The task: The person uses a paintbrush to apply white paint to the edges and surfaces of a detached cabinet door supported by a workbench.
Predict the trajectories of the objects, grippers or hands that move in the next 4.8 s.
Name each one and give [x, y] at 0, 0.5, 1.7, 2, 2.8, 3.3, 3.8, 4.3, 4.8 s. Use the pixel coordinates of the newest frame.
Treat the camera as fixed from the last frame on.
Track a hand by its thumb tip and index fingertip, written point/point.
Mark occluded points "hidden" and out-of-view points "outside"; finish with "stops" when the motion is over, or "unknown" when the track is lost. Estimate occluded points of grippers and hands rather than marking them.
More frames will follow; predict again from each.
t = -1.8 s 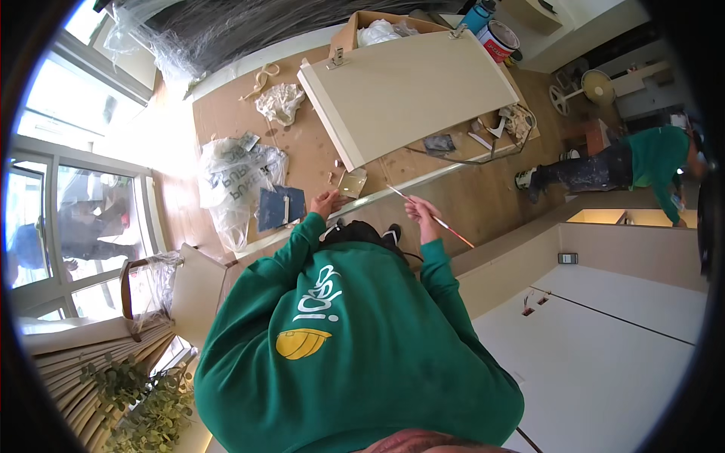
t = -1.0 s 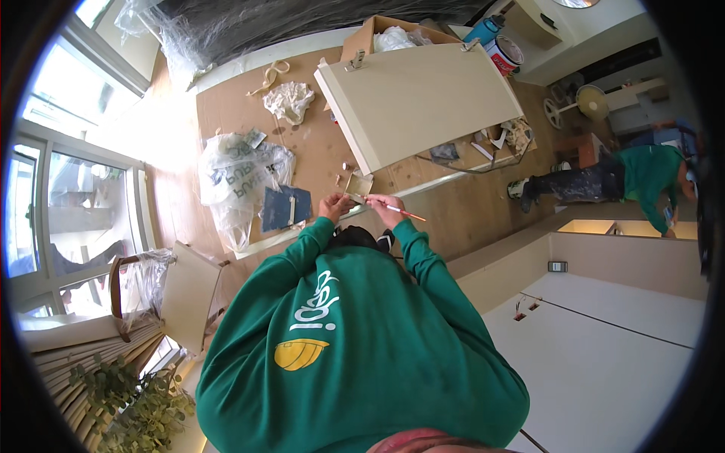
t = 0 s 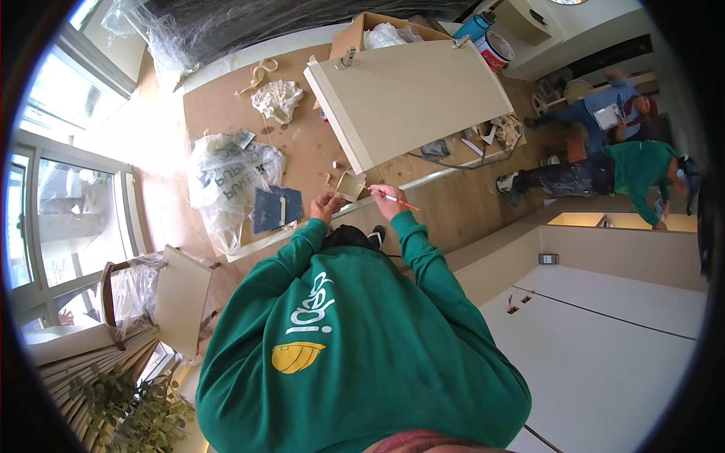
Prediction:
thin red-handled paintbrush: [391, 198] [382, 198] [367, 191] [382, 189] [386, 185] [387, 187] [385, 189] stops
right hand: [372, 192]/[372, 188] [362, 196]/[359, 193] [352, 188]/[352, 190] [361, 185]/[358, 185] [368, 188]/[368, 187] [368, 185]/[367, 184] [362, 188]/[361, 186] stops

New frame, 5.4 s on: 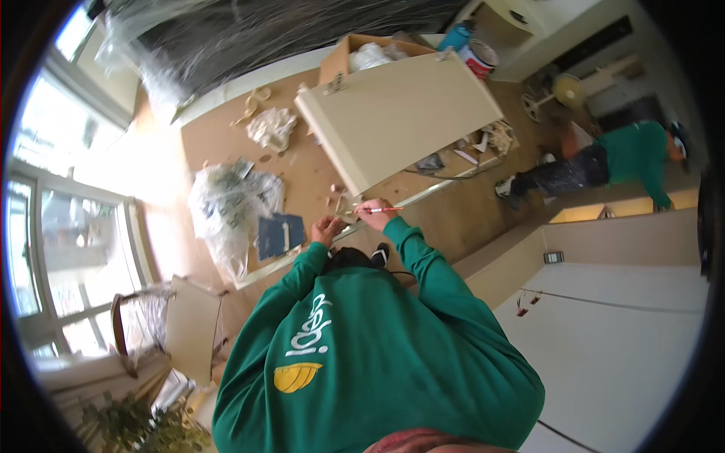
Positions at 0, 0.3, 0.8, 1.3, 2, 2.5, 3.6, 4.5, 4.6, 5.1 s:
thin red-handled paintbrush: [377, 210] [377, 213] [362, 207] [364, 205] [379, 211] [384, 205] [381, 216] [380, 214] [384, 208] [379, 211]
left hand: [336, 218]/[337, 219] [330, 215]/[331, 216] [326, 209]/[320, 210] [330, 213]/[322, 208] [339, 216]/[333, 213] stops

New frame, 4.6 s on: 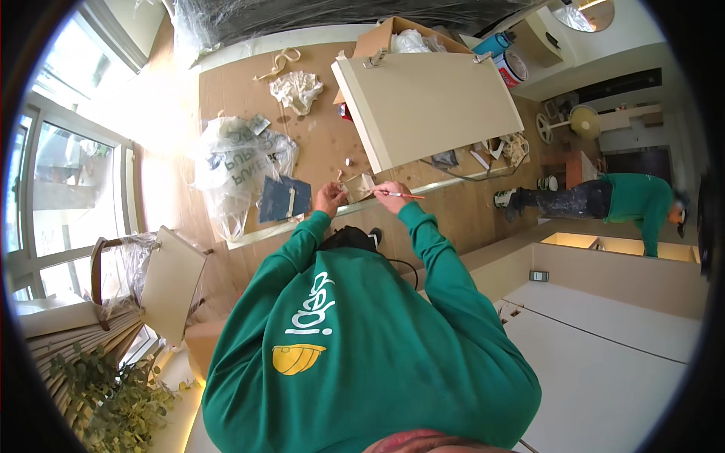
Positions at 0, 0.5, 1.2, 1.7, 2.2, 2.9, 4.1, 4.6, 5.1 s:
thin red-handled paintbrush: [394, 194] [388, 195] [390, 200] [396, 188] [391, 196] [392, 191] [402, 186] [396, 180] [405, 180]

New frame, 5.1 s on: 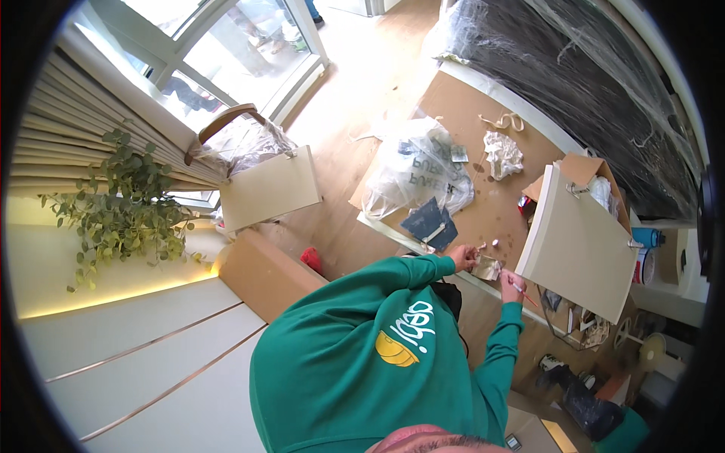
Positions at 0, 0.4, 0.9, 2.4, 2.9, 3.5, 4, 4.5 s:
thin red-handled paintbrush: [517, 288] [502, 278] [504, 288] [511, 304] [516, 312] [513, 310] [509, 299] [523, 306]
right hand: [500, 272]/[500, 271] [494, 266]/[493, 265] [493, 275]/[493, 270] [505, 289]/[502, 286] [509, 296]/[507, 292] [505, 296]/[507, 291] [499, 285]/[500, 280] [517, 295]/[517, 290]

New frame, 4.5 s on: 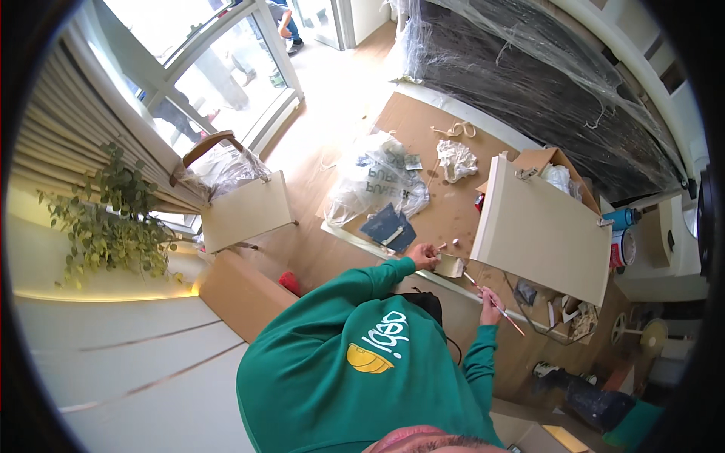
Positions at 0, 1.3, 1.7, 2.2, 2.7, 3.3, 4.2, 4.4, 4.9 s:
thin red-handled paintbrush: [494, 304] [552, 245] [539, 234] [536, 238] [536, 237] [536, 235] [535, 242] [535, 245] [533, 249]
left hand: [439, 260]/[436, 255] [353, 300]/[352, 303] [353, 291]/[352, 296] [364, 332]/[362, 336] [362, 312]/[361, 316] [361, 325]/[361, 329] [363, 319]/[361, 324] stops
right hand: [486, 293]/[485, 288] [538, 238]/[533, 232] [516, 231]/[511, 227] [510, 238]/[505, 234] [509, 237]/[505, 234] [508, 236]/[503, 232] [507, 246]/[502, 242] [506, 248]/[502, 245] [504, 254]/[500, 249]

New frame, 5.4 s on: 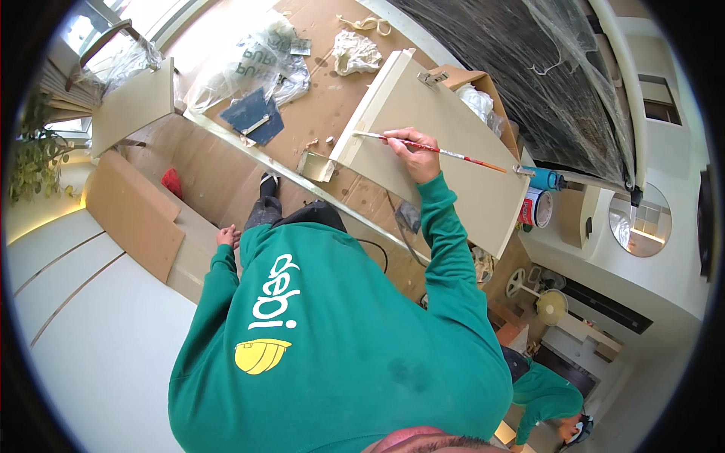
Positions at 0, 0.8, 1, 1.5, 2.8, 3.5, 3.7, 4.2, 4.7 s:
thin red-handled paintbrush: [431, 148] [439, 133] [437, 135] [438, 134] [361, 238] [350, 199] [352, 197] [360, 248] [447, 162]
left hand: [233, 222]/[233, 227] [232, 222]/[232, 226] [232, 220]/[232, 225] [231, 220]/[231, 225] [233, 216]/[234, 220] [215, 213]/[214, 218] [211, 199]/[211, 203] [205, 138]/[203, 135] [320, 82]/[318, 73]
right hand: [393, 141]/[387, 136] [400, 124]/[394, 119] [398, 127]/[392, 122] [399, 125]/[394, 119] [338, 219]/[334, 208] [332, 183]/[331, 177] [331, 182]/[331, 176] [340, 227]/[340, 216] [434, 146]/[428, 134]

